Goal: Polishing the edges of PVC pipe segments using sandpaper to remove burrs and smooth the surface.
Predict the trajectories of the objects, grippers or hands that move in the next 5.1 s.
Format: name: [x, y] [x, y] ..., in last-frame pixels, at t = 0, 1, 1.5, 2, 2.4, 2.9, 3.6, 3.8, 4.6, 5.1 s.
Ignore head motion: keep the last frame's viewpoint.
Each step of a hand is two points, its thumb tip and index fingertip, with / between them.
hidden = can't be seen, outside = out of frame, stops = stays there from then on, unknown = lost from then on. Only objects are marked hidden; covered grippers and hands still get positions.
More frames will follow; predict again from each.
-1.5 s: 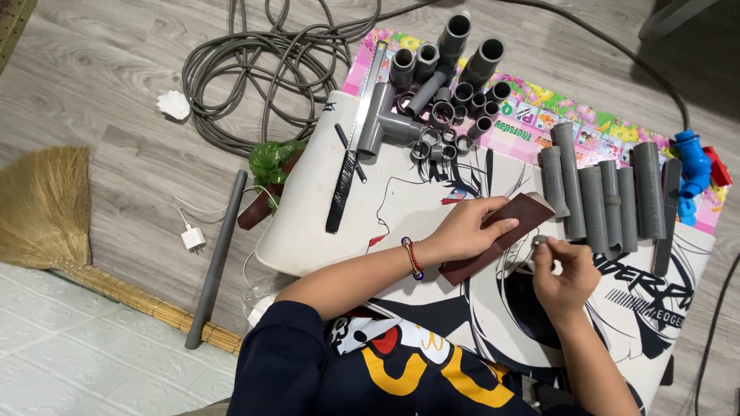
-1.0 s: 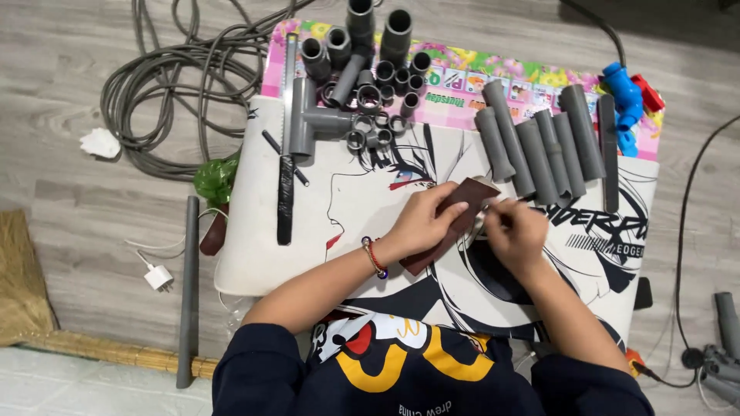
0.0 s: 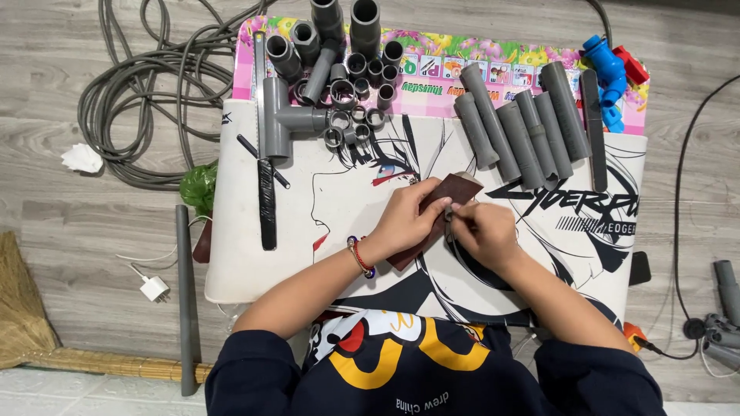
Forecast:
dark red sandpaper: [435, 222] [427, 207] [448, 167] [448, 167] [433, 198] [435, 208] [444, 217] [444, 217] [431, 215] [432, 216]
short gray PVC ring: [449, 213] [497, 186] [462, 209] [413, 176] [378, 151] stops
gray PVC pipe segment: [535, 134] [535, 134] [535, 134] [535, 134] [535, 134] [535, 149] [471, 216] [475, 218] [471, 220] [464, 215]
left hand: [444, 198]/[449, 197] [438, 185]/[431, 157] [465, 214]/[465, 197] [383, 154]/[395, 126] [448, 208]/[424, 197] [450, 204]/[426, 196] [446, 208]/[450, 186] [470, 237]/[454, 211] [434, 223]/[417, 190] [436, 223]/[419, 189]
right hand: [450, 212]/[458, 213] [499, 183]/[502, 173] [470, 197]/[460, 192] [538, 165]/[552, 147] [570, 160]/[572, 158] [551, 188]/[559, 182] [499, 221]/[496, 226] [473, 249]/[467, 198] [473, 222]/[464, 200] [466, 214]/[457, 192]

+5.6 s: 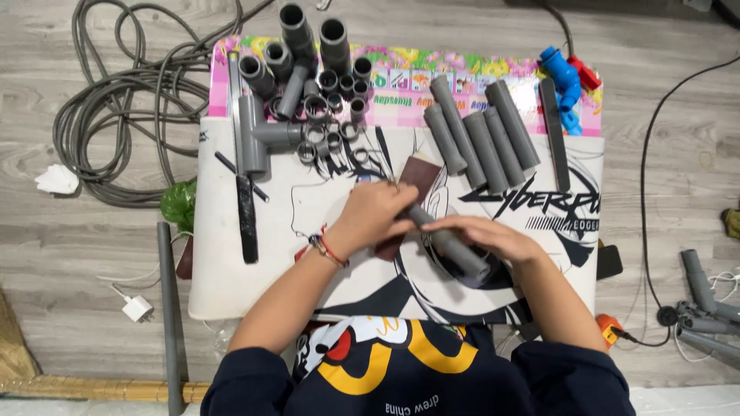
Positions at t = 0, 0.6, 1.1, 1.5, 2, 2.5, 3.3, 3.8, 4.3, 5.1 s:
dark red sandpaper: [410, 194] [394, 204] [406, 198] [408, 199] [404, 211] [387, 209] [387, 205] [388, 207] [386, 222] [390, 212]
gray PVC pipe segment: [447, 243] [463, 234] [478, 226] [502, 222] [478, 234] [470, 208] [411, 219] [394, 210] [388, 188] [409, 157]
left hand: [410, 225]/[415, 193] [420, 233]/[406, 211] [417, 217]/[405, 194] [419, 207]/[401, 190] [412, 217]/[392, 196] [391, 206]/[374, 188] [386, 196]/[371, 181] [383, 193]/[371, 182] [371, 177]/[373, 183] [374, 165]/[376, 168]
right hand: [470, 228]/[430, 228] [414, 222]/[415, 208] [442, 207]/[438, 197] [461, 205]/[458, 195] [441, 212]/[446, 201] [429, 189]/[438, 181] [395, 194]/[404, 198] [381, 184]/[397, 189] [384, 183]/[396, 176] [388, 168]/[396, 164]

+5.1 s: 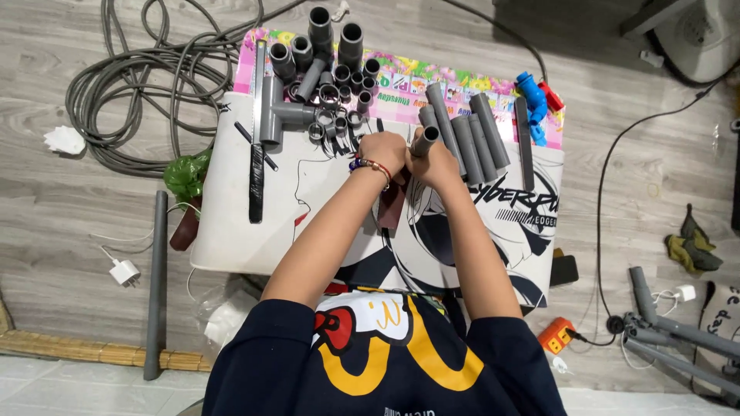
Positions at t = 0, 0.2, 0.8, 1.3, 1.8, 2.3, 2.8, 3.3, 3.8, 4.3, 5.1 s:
gray PVC pipe segment: [424, 142] [424, 137] [429, 149] [426, 168] [422, 191] [468, 183] [469, 179] [464, 174] [467, 159] [464, 160] [448, 164]
left hand: [391, 150]/[390, 153] [394, 144]/[394, 150] [392, 148]/[393, 151] [405, 188]/[392, 170] [401, 171]/[401, 156] [413, 127]/[409, 133] [423, 140]/[418, 163] [416, 134]/[412, 157] [411, 138]/[417, 156] [407, 127]/[411, 145] [399, 137]/[396, 127]
right hand: [406, 149]/[411, 149] [407, 143]/[417, 140] [403, 151]/[417, 150] [416, 168]/[422, 157] [423, 170]/[425, 169] [440, 163]/[439, 160] [442, 168]/[442, 156] [455, 168]/[447, 154] [490, 152]/[474, 156] [476, 155]/[469, 150] [437, 163]/[442, 156]

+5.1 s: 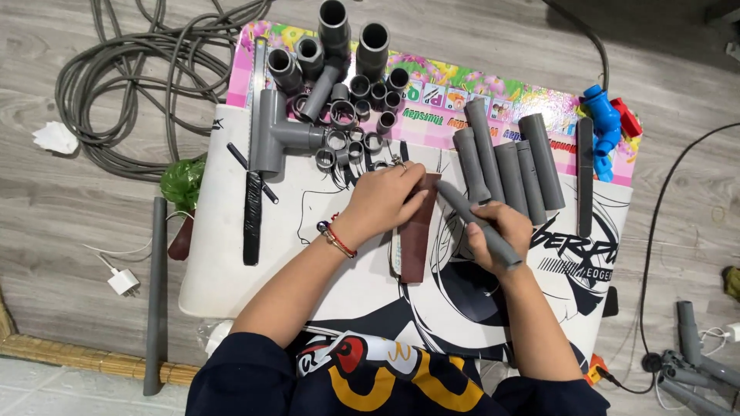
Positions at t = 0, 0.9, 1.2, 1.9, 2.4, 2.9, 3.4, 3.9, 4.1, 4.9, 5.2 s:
gray PVC pipe segment: [478, 224] [455, 238] [455, 234] [493, 220] [475, 223] [477, 226] [466, 227] [457, 224] [457, 223] [475, 236] [515, 229]
left hand: [422, 190]/[419, 177] [422, 194]/[414, 179] [422, 196]/[415, 180] [448, 227]/[438, 187] [453, 232]/[433, 222] [425, 222]/[441, 224] [432, 229]/[409, 196] [427, 231]/[407, 194] [426, 231]/[407, 194] [425, 233]/[406, 196] [456, 225]/[421, 196]
right hand: [465, 223]/[471, 212] [441, 228]/[448, 232] [441, 227]/[450, 229] [514, 207]/[498, 209] [496, 204]/[478, 212] [502, 207]/[482, 214] [458, 221]/[460, 216] [444, 219]/[450, 219] [450, 219]/[451, 213] [462, 228]/[467, 229] [531, 225]/[518, 219]

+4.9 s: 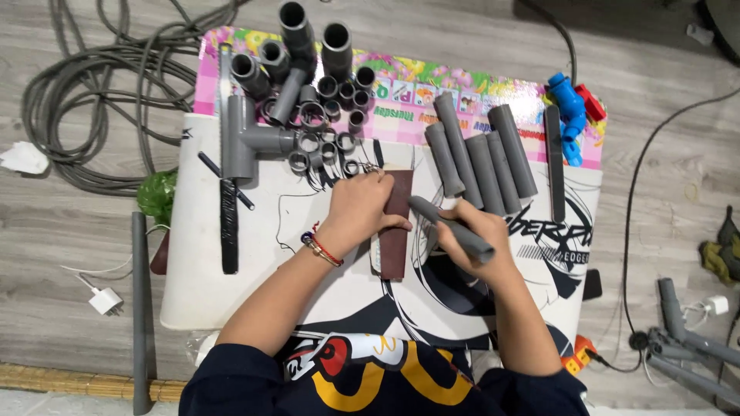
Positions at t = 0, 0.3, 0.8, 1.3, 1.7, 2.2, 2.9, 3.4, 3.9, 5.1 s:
gray PVC pipe segment: [451, 228] [489, 218] [471, 219] [477, 218] [494, 210] [484, 220] [458, 241] [460, 242] [488, 210] [461, 218]
left hand: [405, 228]/[383, 193] [430, 217]/[396, 191] [414, 192]/[397, 214] [412, 191]/[403, 220] [405, 181]/[404, 163] [399, 171]/[429, 179] [412, 199]/[417, 197] [414, 197]/[408, 193] [413, 179]/[402, 180] [422, 192]/[436, 172]
right hand: [438, 220]/[443, 221] [503, 213]/[491, 208] [479, 214]/[470, 205] [491, 215]/[477, 209] [511, 208]/[496, 201] [491, 222]/[487, 209] [449, 243]/[453, 232] [452, 246]/[456, 234] [498, 206]/[488, 199] [475, 225]/[456, 207]

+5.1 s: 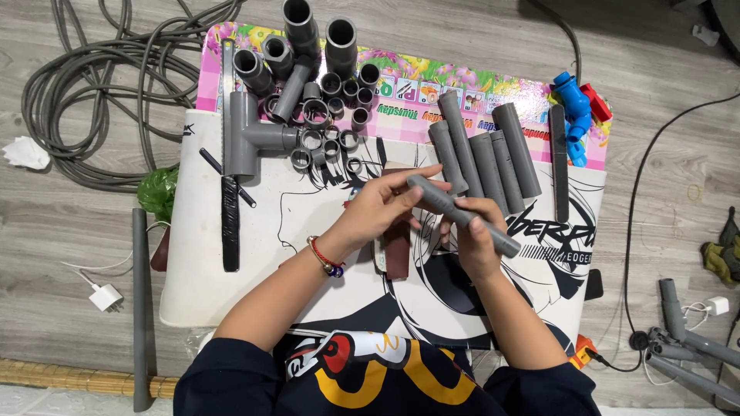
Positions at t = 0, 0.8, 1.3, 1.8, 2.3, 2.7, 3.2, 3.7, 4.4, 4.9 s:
dark red sandpaper: [398, 233] [395, 229] [395, 228] [389, 214] stops
gray PVC pipe segment: [462, 215] [421, 234] [430, 240] [430, 230] [430, 223] stops
black smartphone: [594, 285] [594, 285] [594, 285] [594, 285] [580, 286] [574, 288] [584, 277] [584, 284] [566, 296] [567, 301]
left hand: [422, 189]/[437, 168] [404, 168]/[403, 175] [418, 171]/[430, 190] [422, 166]/[429, 196] [421, 162]/[426, 190] [423, 163]/[428, 190] stops
right hand: [477, 221]/[457, 204] [407, 211]/[409, 203] [426, 221]/[429, 199] [686, 286]/[709, 261] [566, 293]/[598, 309] [568, 294]/[593, 305] [560, 279]/[606, 286] [562, 279]/[606, 298] [585, 310]/[582, 301] [577, 309]/[584, 312]

